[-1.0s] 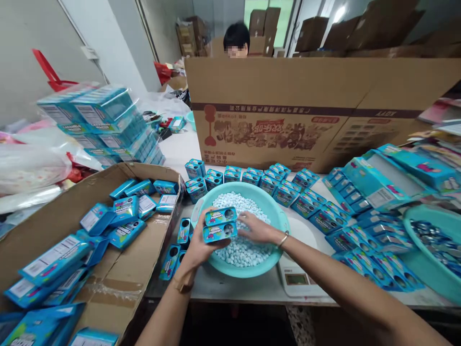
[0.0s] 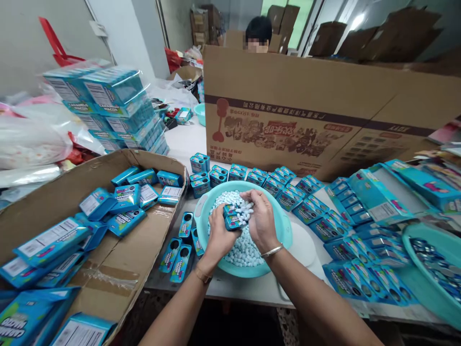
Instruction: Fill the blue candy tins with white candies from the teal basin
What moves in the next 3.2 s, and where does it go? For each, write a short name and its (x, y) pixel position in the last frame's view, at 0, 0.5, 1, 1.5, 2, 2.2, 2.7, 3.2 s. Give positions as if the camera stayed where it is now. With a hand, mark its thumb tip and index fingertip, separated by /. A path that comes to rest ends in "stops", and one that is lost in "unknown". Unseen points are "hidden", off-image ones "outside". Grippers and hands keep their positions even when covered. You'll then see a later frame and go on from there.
pair of blue candy tins: (233, 216) (240, 217) (222, 228) (231, 226) (231, 227) (237, 218) (235, 216) (240, 220)
left hand: (237, 231)/(228, 206) (243, 233)/(235, 206) (231, 246)/(218, 212) (237, 243)/(228, 212) (241, 242)/(230, 211) (239, 233)/(230, 207) (236, 230)/(228, 203) (247, 232)/(233, 205)
right hand: (252, 191)/(249, 195) (250, 192)/(246, 200) (240, 237)/(237, 224) (245, 220)/(247, 224) (269, 205)/(268, 205) (271, 198)/(269, 200) (258, 193)/(254, 194) (262, 190)/(243, 186)

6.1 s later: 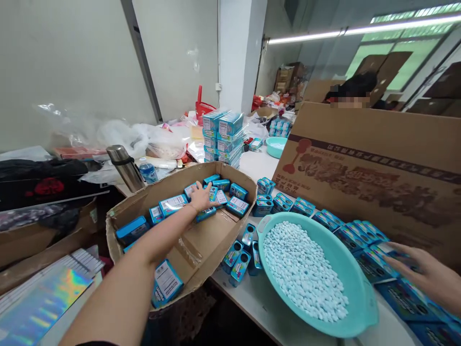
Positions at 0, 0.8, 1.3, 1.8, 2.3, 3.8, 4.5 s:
pair of blue candy tins: (204, 201) (212, 205) (309, 331) (307, 304) (303, 276) (295, 241) (301, 245)
left hand: (219, 204)/(208, 183) (210, 228)/(209, 208) (298, 345)/(282, 269) (294, 306)/(286, 276) (313, 294)/(294, 265) (292, 252)/(289, 227) (300, 256)/(291, 229)
right hand: (376, 253)/(370, 247) (290, 273)/(283, 226) outside/(372, 312) (345, 338)/(325, 293) (300, 328)/(329, 300) (308, 223)/(306, 228) (316, 220)/(317, 225)

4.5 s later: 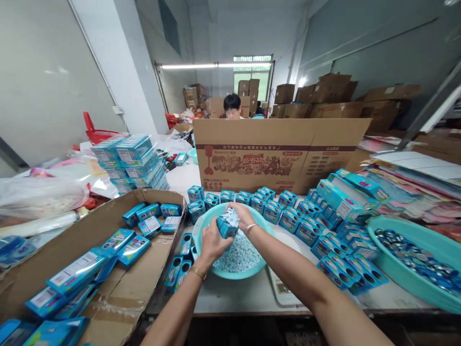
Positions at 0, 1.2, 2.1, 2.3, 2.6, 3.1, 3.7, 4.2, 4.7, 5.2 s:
pair of blue candy tins: (226, 226) (229, 229) (222, 231) (227, 229) (228, 227) (232, 229) (226, 231) (224, 240) (218, 241) (227, 228)
left hand: (227, 235)/(217, 218) (230, 241)/(223, 221) (222, 245)/(215, 223) (226, 244)/(221, 222) (228, 240)/(223, 219) (232, 242)/(227, 221) (230, 245)/(220, 223) (226, 256)/(217, 229) (222, 259)/(214, 229) (230, 241)/(223, 219)
right hand: (227, 202)/(229, 205) (228, 207)/(229, 211) (238, 216)/(240, 219) (241, 205)/(242, 208) (235, 206)/(234, 210) (234, 205)/(232, 212) (240, 205)/(232, 212) (246, 214)/(237, 220) (236, 256)/(234, 252) (243, 202)/(243, 206)

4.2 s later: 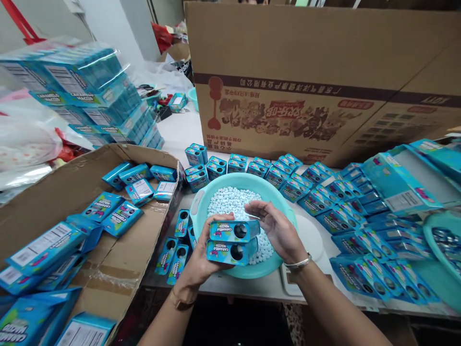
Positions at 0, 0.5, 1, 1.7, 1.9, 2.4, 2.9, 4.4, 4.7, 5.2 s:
pair of blue candy tins: (232, 241) (225, 236) (236, 210) (242, 217) (241, 217) (234, 216) (228, 215) hidden (221, 153) (221, 153)
blue candy tin: (122, 218) (122, 218) (122, 218) (122, 218) (122, 218) (122, 218) (122, 218) (119, 218) (128, 224) outside
left hand: (235, 268)/(224, 221) (228, 268)/(218, 218) (239, 230)/(231, 201) (242, 240)/(237, 206) (241, 241)/(235, 206) (238, 242)/(227, 206) (233, 240)/(221, 205) (118, 221)/(115, 207) (128, 235)/(123, 210) outside
right hand: (267, 202)/(251, 205) (242, 239)/(240, 233) (264, 184)/(263, 188) (251, 195)/(250, 197) (255, 195)/(253, 198) (256, 194)/(243, 192) (237, 225)/(232, 198) unknown

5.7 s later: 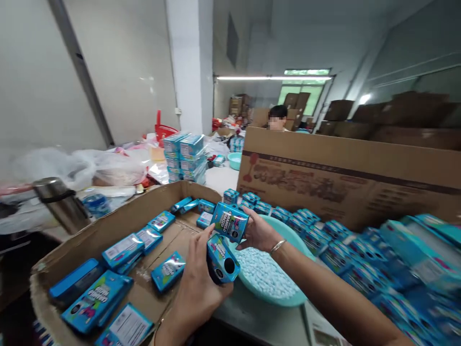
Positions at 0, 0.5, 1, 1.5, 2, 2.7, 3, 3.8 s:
blue candy tin: (222, 259) (274, 266) (279, 285) (237, 246) (256, 248) (258, 246) (258, 240) (259, 241)
blue candy tin: (230, 222) (276, 253) (281, 269) (233, 231) (256, 242) (260, 239) (261, 232) (261, 233)
left hand: (225, 269)/(209, 229) (284, 280)/(266, 240) (274, 290)/(278, 257) (254, 253)/(228, 222) (249, 249)/(258, 239) (258, 255)/(258, 232) (264, 251)/(253, 227) (263, 255)/(257, 230)
right hand: (242, 207)/(229, 225) (306, 250)/(280, 253) (282, 311)/(281, 255) (258, 228)/(254, 229) (260, 262)/(260, 256) (275, 225)/(273, 230) (271, 211)/(270, 218) (281, 213)/(270, 222)

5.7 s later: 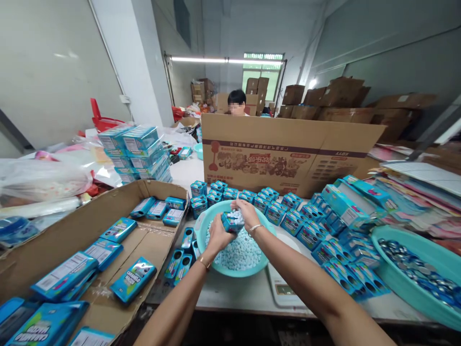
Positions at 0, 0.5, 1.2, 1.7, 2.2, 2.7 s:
blue candy tin: (233, 226) (232, 227) (221, 230) (214, 240) (224, 243) (230, 230)
blue candy tin: (231, 217) (231, 219) (220, 219) (220, 225) (228, 228) (228, 219)
left hand: (233, 234)/(225, 214) (236, 236)/(226, 217) (224, 240)/(216, 216) (228, 243)/(220, 217) (234, 250)/(226, 224) (233, 239)/(224, 216)
right hand: (233, 196)/(232, 203) (236, 198)/(234, 204) (233, 237)/(231, 230) (230, 251)/(229, 252) (254, 216)/(254, 218) (248, 198)/(246, 202)

